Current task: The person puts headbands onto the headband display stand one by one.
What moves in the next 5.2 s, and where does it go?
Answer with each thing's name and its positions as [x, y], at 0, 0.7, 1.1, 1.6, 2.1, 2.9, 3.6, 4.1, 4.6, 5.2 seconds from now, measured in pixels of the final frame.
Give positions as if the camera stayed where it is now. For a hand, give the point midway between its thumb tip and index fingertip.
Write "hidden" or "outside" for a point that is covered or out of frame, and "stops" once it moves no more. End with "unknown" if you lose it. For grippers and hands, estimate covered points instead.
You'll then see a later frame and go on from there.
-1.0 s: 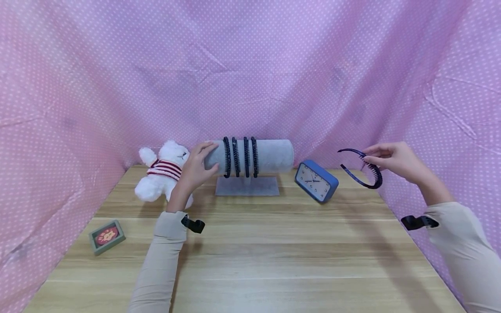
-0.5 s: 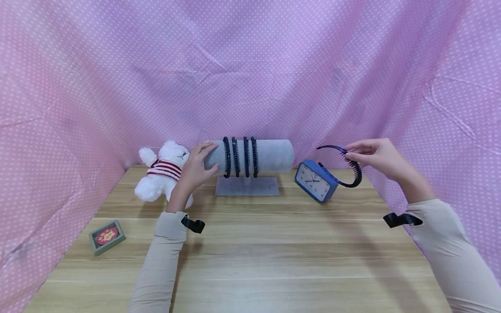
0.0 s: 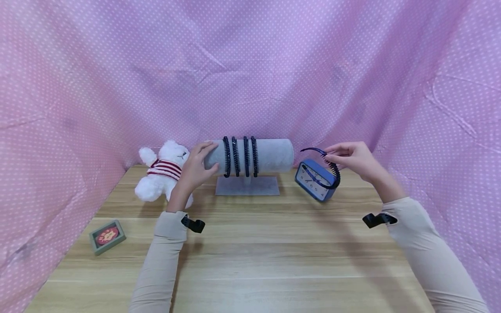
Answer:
dark purple toothed headband: [334, 168] [315, 164] [304, 161] [298, 157] [294, 156] [291, 156] [286, 155] [278, 156] [270, 156] [268, 157]
right hand: [327, 154] [311, 150] [301, 147] [294, 142] [292, 143] [288, 151] [286, 152] [277, 148] [269, 147] [268, 160]

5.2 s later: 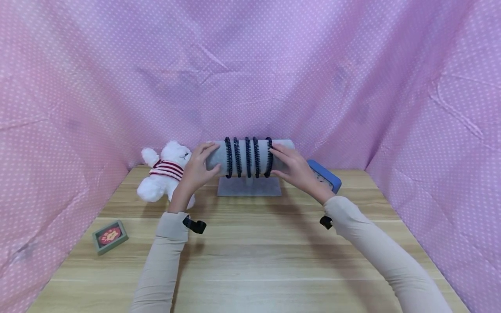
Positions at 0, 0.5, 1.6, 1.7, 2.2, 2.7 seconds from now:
right hand: [270, 161] [267, 160] [263, 151] stops

